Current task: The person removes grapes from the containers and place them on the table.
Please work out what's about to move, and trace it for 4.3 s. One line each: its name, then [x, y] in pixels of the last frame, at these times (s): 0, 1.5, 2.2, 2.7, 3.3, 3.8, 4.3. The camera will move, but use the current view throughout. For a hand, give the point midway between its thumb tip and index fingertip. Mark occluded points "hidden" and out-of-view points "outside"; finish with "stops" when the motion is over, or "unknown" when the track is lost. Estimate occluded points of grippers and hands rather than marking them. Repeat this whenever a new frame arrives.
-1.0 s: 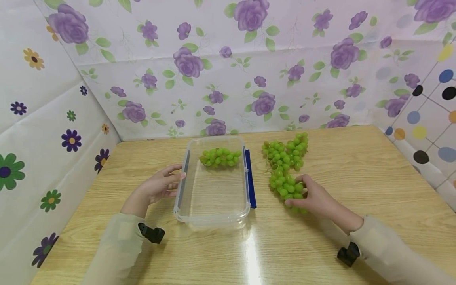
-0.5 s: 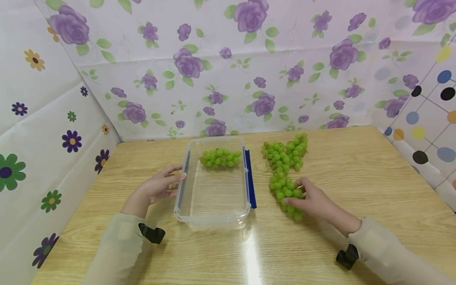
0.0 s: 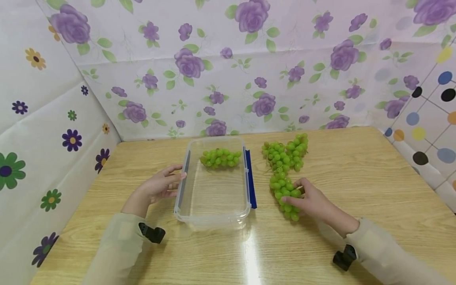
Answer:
right hand: [283, 192] [284, 192] [281, 185] [278, 181] [271, 176] [266, 172] [252, 168]

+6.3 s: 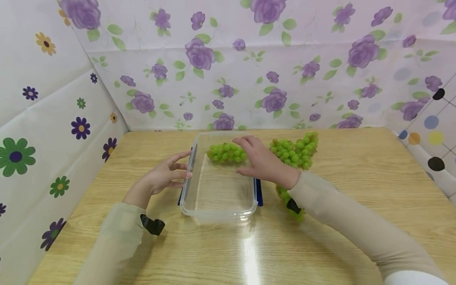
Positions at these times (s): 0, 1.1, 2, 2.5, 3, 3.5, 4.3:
right hand: [232, 155] [226, 154] [220, 153] [218, 150] [215, 151] [216, 155] [219, 155]

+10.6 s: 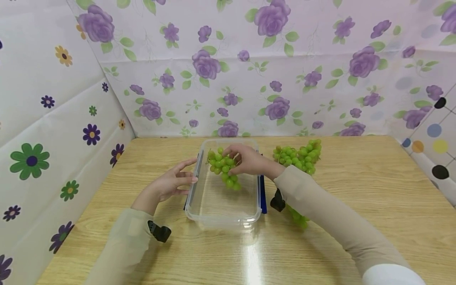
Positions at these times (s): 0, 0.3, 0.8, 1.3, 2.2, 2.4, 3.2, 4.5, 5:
bunch of green grapes: [224, 167] [225, 168] [226, 167] [229, 166] [238, 165] [239, 164] [254, 165] [291, 168] [302, 172]
right hand: [223, 164] [223, 165] [225, 164] [229, 163] [238, 160] [239, 160] [257, 162] [294, 164] [306, 166]

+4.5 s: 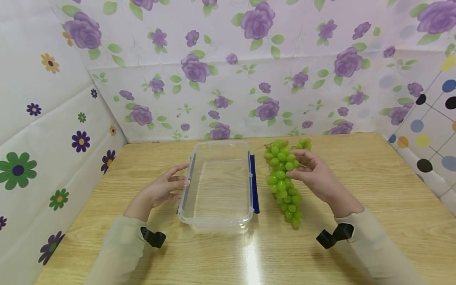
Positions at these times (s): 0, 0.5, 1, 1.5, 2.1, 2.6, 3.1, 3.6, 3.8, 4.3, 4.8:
bunch of green grapes: [281, 167] [292, 171] [307, 173] [316, 181] [320, 189] stops
right hand: [284, 163] [296, 165] [309, 168] [317, 176] [321, 184] [321, 187] [319, 186] [319, 183] [319, 182] [319, 181] [324, 181]

